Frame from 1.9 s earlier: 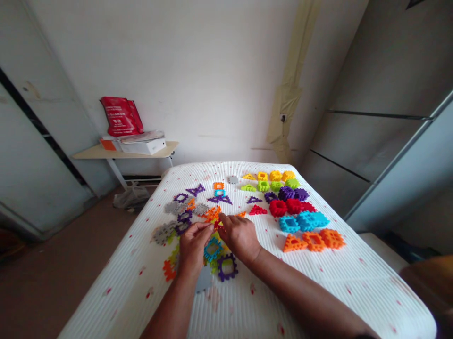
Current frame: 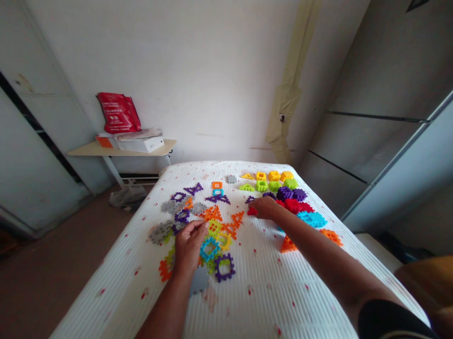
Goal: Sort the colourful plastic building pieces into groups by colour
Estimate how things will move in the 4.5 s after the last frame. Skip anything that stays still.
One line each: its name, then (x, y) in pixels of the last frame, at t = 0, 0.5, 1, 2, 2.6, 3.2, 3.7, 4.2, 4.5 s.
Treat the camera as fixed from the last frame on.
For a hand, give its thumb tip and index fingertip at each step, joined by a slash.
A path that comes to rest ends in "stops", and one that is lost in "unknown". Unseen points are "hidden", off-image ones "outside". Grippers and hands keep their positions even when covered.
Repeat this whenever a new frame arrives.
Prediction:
purple square frame piece: (224, 267) (224, 267) (224, 267) (223, 266) (233, 236) (225, 234) (270, 192) stops
left hand: (209, 224)/(207, 227) (194, 221)/(193, 223) (176, 218)/(174, 220) (178, 219)/(178, 221) (224, 237)/(223, 241) (221, 235)/(221, 241) (215, 230)/(215, 233) stops
right hand: (254, 213)/(252, 209) (254, 213)/(253, 210) (254, 214)/(253, 210) (224, 282)/(218, 259) (233, 245)/(230, 224) (225, 242)/(219, 224) (276, 193)/(269, 184) (275, 199)/(267, 190) (275, 199)/(265, 190)

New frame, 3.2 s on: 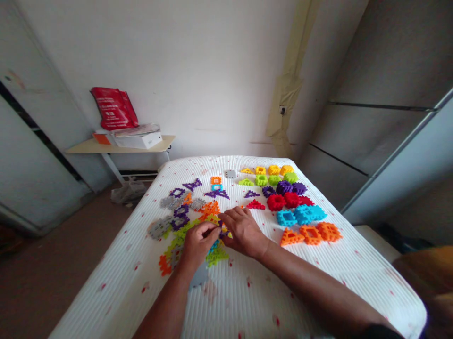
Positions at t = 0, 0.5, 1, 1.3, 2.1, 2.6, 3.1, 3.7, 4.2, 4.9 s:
purple square frame piece: (223, 229) (269, 186) (268, 188) stops
purple square frame piece: (179, 222) (179, 222) (179, 222) (179, 222) (179, 222) (179, 222) (179, 222) (182, 223) (190, 214) (219, 229)
left hand: (220, 230)/(219, 236) (213, 225)/(213, 228) (213, 224)/(213, 228) (212, 224)/(212, 228) (212, 224)/(211, 228) (198, 220)/(199, 222) (177, 227)/(180, 224) (183, 230)/(185, 228) (186, 224)/(190, 220) (208, 233)/(213, 227)
right hand: (223, 237)/(217, 220) (275, 187)/(268, 178) (274, 193)/(266, 184) (274, 193)/(264, 185) (273, 194)/(262, 185) (271, 189)/(263, 180) (235, 228)/(235, 229) (229, 242)/(232, 245) (228, 240)/(232, 243) (225, 235)/(213, 224)

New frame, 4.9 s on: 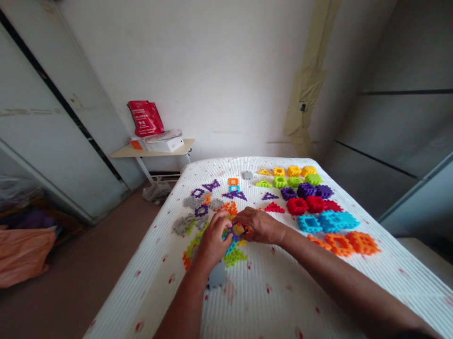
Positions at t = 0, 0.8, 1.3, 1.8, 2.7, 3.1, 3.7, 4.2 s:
purple square frame piece: (237, 230) (240, 232) (289, 187) (287, 190) hidden hidden (288, 191) (288, 191)
purple square frame piece: (202, 211) (202, 211) (202, 211) (202, 211) (202, 211) (202, 211) (205, 202) (234, 220)
left hand: (226, 233)/(232, 228) (237, 228)/(228, 211) (232, 224)/(227, 213) (231, 224)/(227, 216) (229, 224)/(227, 218) (199, 216)/(203, 213) (201, 212)/(204, 208) (225, 225)/(233, 224)
right hand: (243, 236)/(232, 225) (241, 242)/(236, 225) (295, 192)/(287, 181) (294, 195)/(285, 185) unknown

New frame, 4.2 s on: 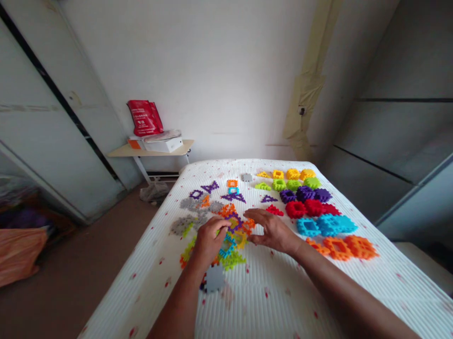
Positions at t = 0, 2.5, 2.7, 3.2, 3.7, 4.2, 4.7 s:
purple square frame piece: (234, 222) (286, 194) stops
purple square frame piece: (203, 282) (203, 282) (203, 282) (203, 282) (201, 280) (203, 277) (215, 250)
solid grey square piece: (214, 278) (214, 278) (214, 278) (214, 278) (214, 278) (214, 278) (219, 264)
left hand: (224, 228)/(232, 226) (221, 224)/(225, 221) (197, 222)/(200, 218) (191, 293)/(200, 289) (200, 285)/(205, 276) (200, 285)/(205, 281) (210, 259)/(213, 260)
right hand: (250, 239)/(244, 220) (293, 197)/(283, 187) (295, 193)/(283, 183) (263, 260)/(263, 266) (262, 258)/(262, 263) stops

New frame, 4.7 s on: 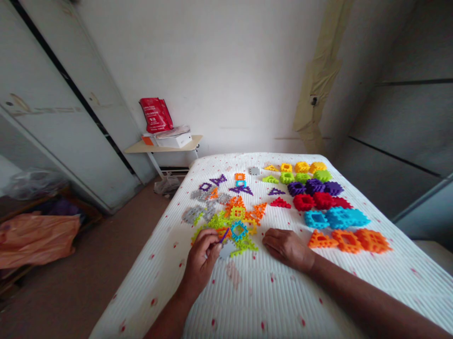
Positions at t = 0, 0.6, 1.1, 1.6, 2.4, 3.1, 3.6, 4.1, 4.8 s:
purple square frame piece: (223, 236) (237, 202) (245, 204) (246, 208) (250, 220) (262, 219) (295, 185) stops
solid grey square piece: (226, 250) (234, 268) stops
left hand: (218, 245)/(221, 245) (234, 203)/(233, 203) (244, 214)/(241, 210) (243, 214)/(239, 204) (239, 220)/(246, 220) (247, 221)/(255, 215) (244, 218)/(250, 217) stops
right hand: (267, 245)/(268, 249) (267, 243)/(268, 249) (267, 243)/(267, 247) (267, 243)/(267, 247) (269, 234)/(266, 229) (262, 234)/(254, 215) (303, 188)/(292, 177) (302, 190)/(290, 181) (300, 191)/(289, 181)

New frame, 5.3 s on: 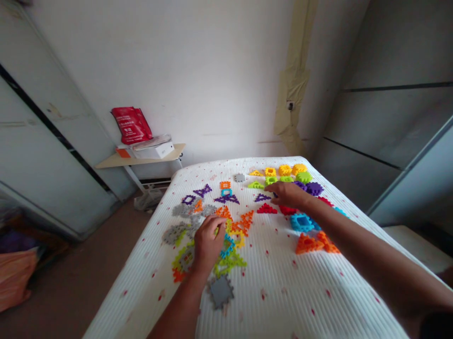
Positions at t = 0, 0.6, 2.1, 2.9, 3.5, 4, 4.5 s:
purple triangle piece: (222, 199) (224, 197) (241, 227) (249, 232) (261, 192) (259, 195) (256, 196)
left hand: (221, 223)/(227, 222) (220, 203)/(222, 197) (243, 233)/(240, 240) (243, 233)/(239, 242) (232, 225)/(232, 235) stops
right hand: (273, 200)/(264, 191) (255, 250)/(259, 255) (247, 244)/(243, 233) (249, 236)/(244, 225) (269, 193)/(259, 190) (265, 197)/(257, 194) (261, 200)/(255, 195)

